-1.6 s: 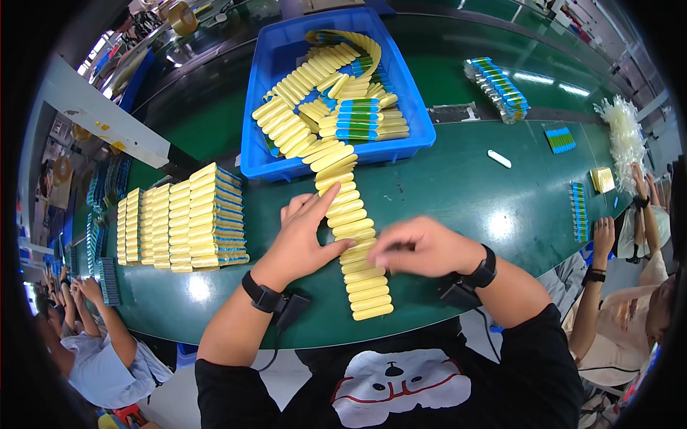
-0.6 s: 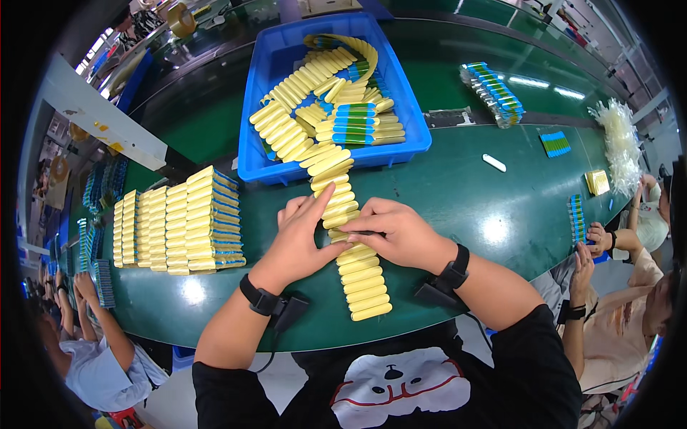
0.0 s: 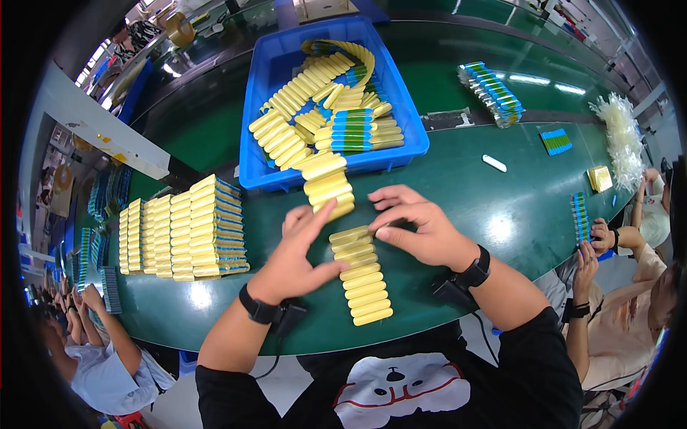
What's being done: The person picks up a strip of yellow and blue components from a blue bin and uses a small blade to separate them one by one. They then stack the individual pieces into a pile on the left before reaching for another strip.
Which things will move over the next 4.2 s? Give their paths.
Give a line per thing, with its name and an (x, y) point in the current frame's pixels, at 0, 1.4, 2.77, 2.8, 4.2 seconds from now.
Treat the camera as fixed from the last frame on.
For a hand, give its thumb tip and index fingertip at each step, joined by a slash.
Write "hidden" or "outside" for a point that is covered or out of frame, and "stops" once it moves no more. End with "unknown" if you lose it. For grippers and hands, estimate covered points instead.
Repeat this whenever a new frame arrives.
long strip of yellow and blue components: (320, 167) (327, 180) (325, 183) (325, 183) (341, 175)
small dark blade: (384, 225) (392, 261) (391, 289) (394, 291) (370, 231)
left hand: (345, 272)/(334, 202) (349, 256)/(338, 196) (338, 263)/(320, 206) (336, 260)/(316, 203) (352, 258)/(336, 211)
right hand: (380, 234)/(372, 227) (385, 294)/(380, 295) (387, 290)/(377, 291) (390, 298)/(380, 300) (360, 238)/(349, 228)

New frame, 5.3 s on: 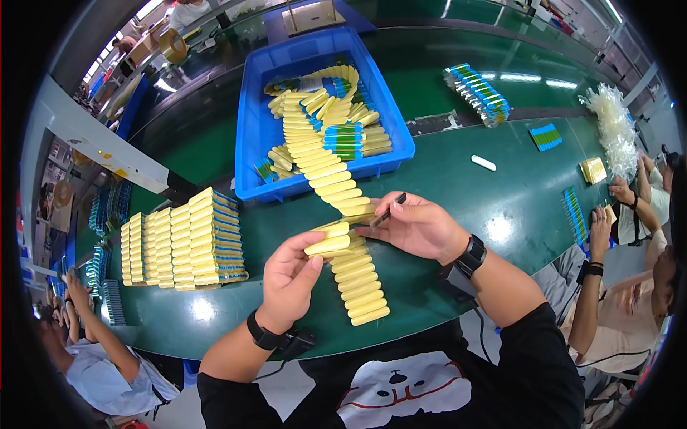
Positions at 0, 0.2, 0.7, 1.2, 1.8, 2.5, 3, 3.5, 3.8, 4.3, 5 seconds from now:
long strip of yellow and blue components: (322, 172) (322, 170) (324, 172) (325, 171) (319, 184) (316, 191) (318, 187) (316, 183) (316, 183) (316, 186) (310, 177)
small dark blade: (388, 211) (383, 227) (387, 226) (391, 229) (384, 283) (396, 331) (381, 316) (373, 235) (359, 240) (350, 241) (370, 219)
left hand: (318, 261)/(321, 235) (324, 261)/(326, 236) (331, 272)/(329, 250) (307, 253)/(318, 255) (345, 282)/(313, 225) (343, 274)/(329, 218) (340, 259)/(334, 220) (339, 255)/(327, 212) (341, 256)/(327, 209) (341, 259)/(327, 208) (341, 258)/(321, 205)
right hand: (395, 203)/(379, 208) (386, 224)/(370, 229) (382, 232)/(365, 231) (393, 232)/(375, 226) (385, 287)/(369, 286) (398, 341)/(390, 343) (380, 326)/(382, 328) (366, 256)/(356, 252) (353, 247)/(341, 239) (350, 246)/(338, 239) (371, 228)/(364, 222)

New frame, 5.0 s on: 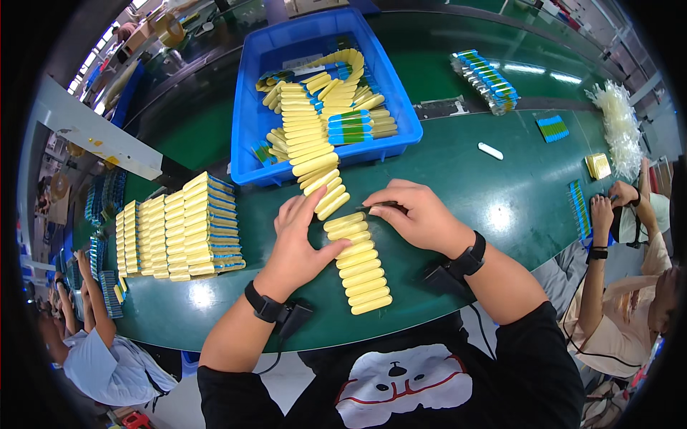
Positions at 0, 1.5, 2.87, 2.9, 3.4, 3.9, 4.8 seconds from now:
long strip of yellow and blue components: (313, 159) (325, 165) (336, 166) (336, 167) (348, 181) (340, 195) (327, 183)
small dark blade: (376, 205) (393, 313) (398, 254) (396, 261) (402, 302) (409, 320) (399, 278)
left hand: (344, 245)/(325, 189) (346, 238)/(339, 196) (363, 284)/(363, 227) (357, 277)/(352, 218) (352, 238)/(339, 184) (346, 247)/(337, 209) (344, 242)/(333, 198)
right hand: (377, 214)/(369, 207) (393, 324)/(398, 324) (391, 259)/(383, 261) (394, 268)/(386, 270) (402, 314)/(394, 316) (411, 334)/(407, 336) (393, 292)/(387, 293)

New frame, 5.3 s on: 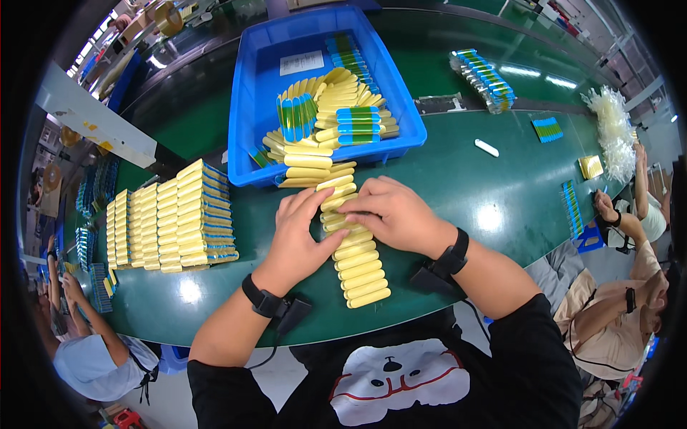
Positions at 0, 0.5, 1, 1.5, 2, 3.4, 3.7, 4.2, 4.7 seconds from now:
long strip of yellow and blue components: (322, 172) (312, 179) (307, 178) (302, 164) (339, 136) (316, 144) (300, 133) (313, 152) (322, 170)
small dark blade: (356, 213) (384, 205) (383, 217) (402, 187) (414, 234) (476, 190) (443, 226) (392, 277) (397, 270)
left hand: (340, 234)/(331, 190) (350, 257)/(348, 207) (309, 220)/(280, 184) (270, 211)/(279, 183) (279, 141)/(294, 116) (226, 142)/(246, 108) (250, 150)/(242, 73) (297, 117)/(290, 88) (328, 221)/(315, 176)
right hand: (353, 221)/(345, 210) (375, 216)/(366, 213) (382, 215)/(369, 217) (418, 175)/(398, 184) (411, 243)/(393, 235) (487, 185)/(475, 188) (425, 292)/(408, 288) (394, 288)/(383, 290) (397, 278)/(384, 280)

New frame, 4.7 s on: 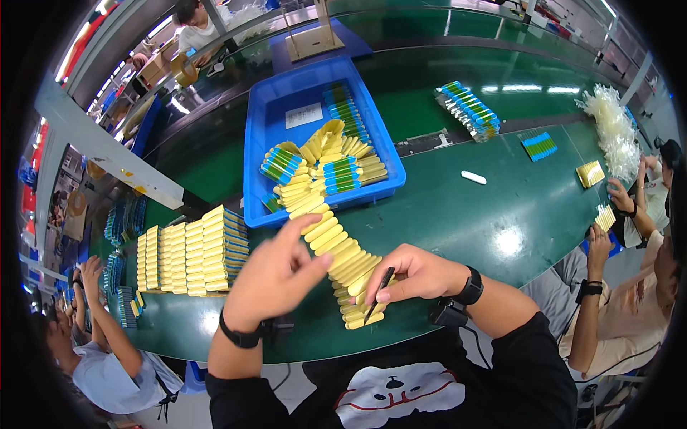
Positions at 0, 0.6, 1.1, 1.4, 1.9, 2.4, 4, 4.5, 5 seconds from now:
long strip of yellow and blue components: (313, 214) (326, 221) (331, 213) (331, 213) (344, 200) (340, 195) (329, 208) (322, 218) (323, 213)
small dark blade: (379, 294) (377, 330) (372, 316) (380, 318) (390, 311) hidden (373, 275) (379, 324) (375, 315)
left hand: (320, 255)/(311, 219) (335, 265)/(326, 222) (344, 265)/(330, 216) (348, 260)/(335, 214) (356, 256)/(344, 208) (356, 256)/(342, 209) (348, 295)/(346, 248) (339, 268)/(328, 230) (344, 265)/(331, 231)
right hand: (378, 301)/(369, 303) (376, 339)/(373, 342) (369, 324)/(371, 329) (376, 327)/(377, 330) (387, 320)/(386, 322) (391, 285)/(389, 288) (372, 283)/(366, 282) (378, 334)/(376, 336) (374, 323)/(378, 326)

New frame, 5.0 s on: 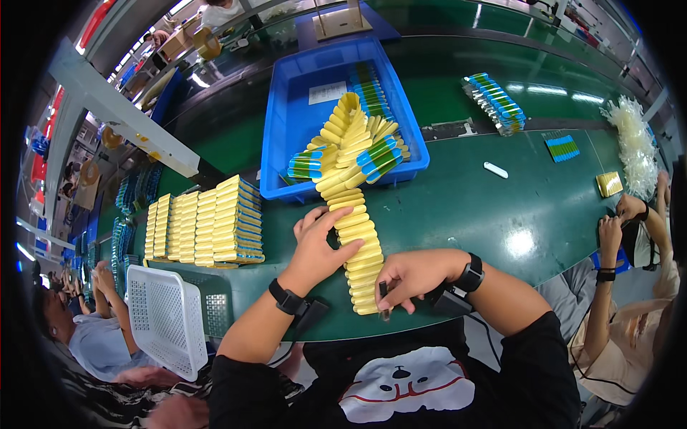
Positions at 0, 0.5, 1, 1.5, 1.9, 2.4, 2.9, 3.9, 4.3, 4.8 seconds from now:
long strip of yellow and blue components: (341, 191) (338, 181) (330, 178) (325, 175) (353, 183) (337, 130) (385, 92) (321, 99) (296, 113) (277, 18)
small dark blade: (384, 299) (361, 228) (377, 219) (351, 247) (456, 240) (456, 162) hidden hidden hidden hidden
left hand: (357, 246)/(347, 210) (357, 242)/(348, 207) (354, 250)/(353, 216) (312, 180)/(278, 153) (327, 202)/(320, 180) (370, 181)/(338, 137) (340, 217)/(337, 181) (168, 72)/(172, 47) (143, 40)/(165, 26) (222, 47)/(233, 54)
right hand: (383, 308)/(386, 312) (360, 235)/(350, 226) (372, 230)/(364, 227) (348, 260)/(343, 255) (453, 250)/(459, 239) (491, 159)/(490, 154) outside unknown

